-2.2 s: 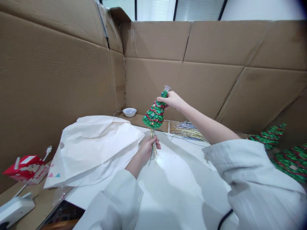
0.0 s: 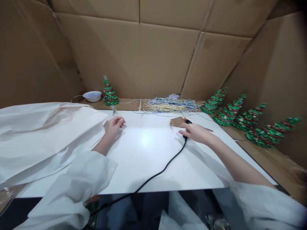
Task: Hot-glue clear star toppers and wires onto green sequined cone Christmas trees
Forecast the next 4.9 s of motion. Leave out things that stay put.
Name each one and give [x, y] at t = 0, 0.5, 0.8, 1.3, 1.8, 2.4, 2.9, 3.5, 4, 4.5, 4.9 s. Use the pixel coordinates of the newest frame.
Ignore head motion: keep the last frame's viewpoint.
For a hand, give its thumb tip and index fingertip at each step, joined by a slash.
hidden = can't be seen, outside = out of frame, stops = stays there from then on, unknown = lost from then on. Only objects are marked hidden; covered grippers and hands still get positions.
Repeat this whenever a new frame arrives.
black and orange hot glue gun: [189, 123] [195, 127] [197, 126] [201, 123] [201, 121] [202, 120] stops
right hand: [180, 132]/[178, 130] [186, 133]/[184, 136] [190, 132]/[188, 133] [196, 128]/[195, 130] [199, 130]/[204, 128] [202, 125]/[201, 126] [204, 128]/[204, 126] stops

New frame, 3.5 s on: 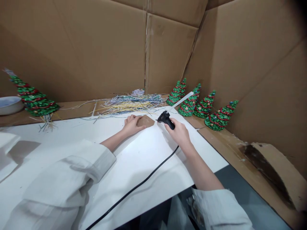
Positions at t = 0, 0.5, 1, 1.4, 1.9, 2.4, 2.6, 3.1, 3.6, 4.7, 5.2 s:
left hand: [146, 127]/[142, 117] [146, 126]/[142, 117] [146, 126]/[141, 115] [146, 126]/[141, 117] [144, 121]/[139, 118] [139, 121]/[143, 118] [139, 121]/[142, 120] [139, 121]/[141, 119] [139, 121]/[140, 121] stops
right hand: [166, 125]/[167, 122] [165, 124]/[164, 122] [165, 125]/[165, 122] [165, 125]/[165, 123] [165, 121]/[166, 123] [168, 117]/[170, 122] stops

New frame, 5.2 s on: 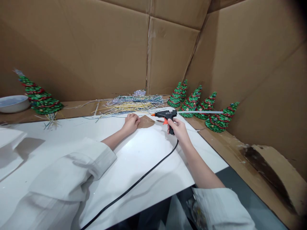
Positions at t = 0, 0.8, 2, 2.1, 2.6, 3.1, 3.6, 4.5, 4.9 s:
left hand: [139, 120]/[139, 122] [143, 120]/[147, 117] [146, 121]/[147, 122] [147, 123]/[148, 123] [146, 120]/[146, 121] [143, 116]/[144, 118] [143, 118]/[145, 118] [143, 116]/[144, 118] [143, 114]/[142, 117]

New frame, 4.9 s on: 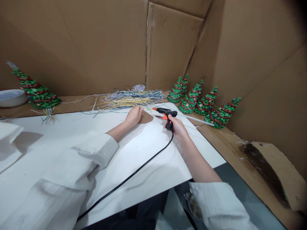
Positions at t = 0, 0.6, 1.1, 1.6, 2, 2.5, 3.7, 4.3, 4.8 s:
left hand: [143, 109]/[142, 113] [141, 111]/[143, 112] [142, 112]/[143, 113] [144, 110]/[141, 114] [142, 111]/[142, 113] [141, 112]/[145, 107] [141, 111]/[141, 115] stops

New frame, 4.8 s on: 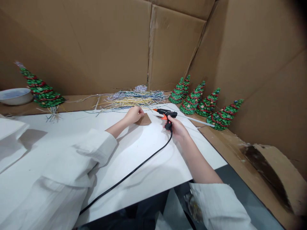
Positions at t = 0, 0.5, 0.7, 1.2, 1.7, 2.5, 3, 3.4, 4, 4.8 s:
black and orange hot glue gun: [168, 113] [168, 113] [168, 113] [167, 114] [164, 119] [164, 123] stops
small brown cardboard scrap: [144, 120] [144, 120] [144, 120] [146, 116] [147, 114] [145, 116] stops
green sequined cone tree: [224, 117] [224, 117] [224, 117] [224, 117] [224, 117] [224, 117] [224, 117] [225, 116] [223, 118] [214, 103]
left hand: [143, 114]/[143, 116] [143, 110]/[142, 114] [139, 112]/[140, 111] [142, 121]/[140, 115] [144, 118]/[140, 114] [132, 118]/[132, 120] [127, 116]/[128, 115] [128, 113]/[129, 111] [67, 111]/[68, 115] [73, 131]/[77, 136]

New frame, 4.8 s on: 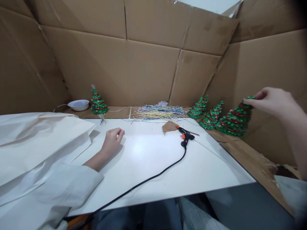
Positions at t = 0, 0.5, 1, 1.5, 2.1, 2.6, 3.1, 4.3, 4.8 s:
green sequined cone tree: [236, 120] [153, 129] [143, 132] [141, 131] stops
clear star topper with wires: hidden hidden hidden hidden hidden hidden hidden [158, 79] [189, 21]
left hand: [124, 132]/[124, 136] [127, 136]/[127, 141] [128, 137]/[128, 139] [127, 136]/[127, 139] [127, 137]/[127, 139] [133, 144]/[133, 134] [132, 143]/[133, 136] [132, 142]/[132, 135] unknown
right hand: [243, 102]/[253, 101] [157, 111]/[163, 110] [143, 116]/[147, 115] [144, 117]/[142, 115] [170, 66]/[164, 71] [144, 104]/[146, 105] [141, 109]/[142, 108] [159, 75]/[158, 75] outside

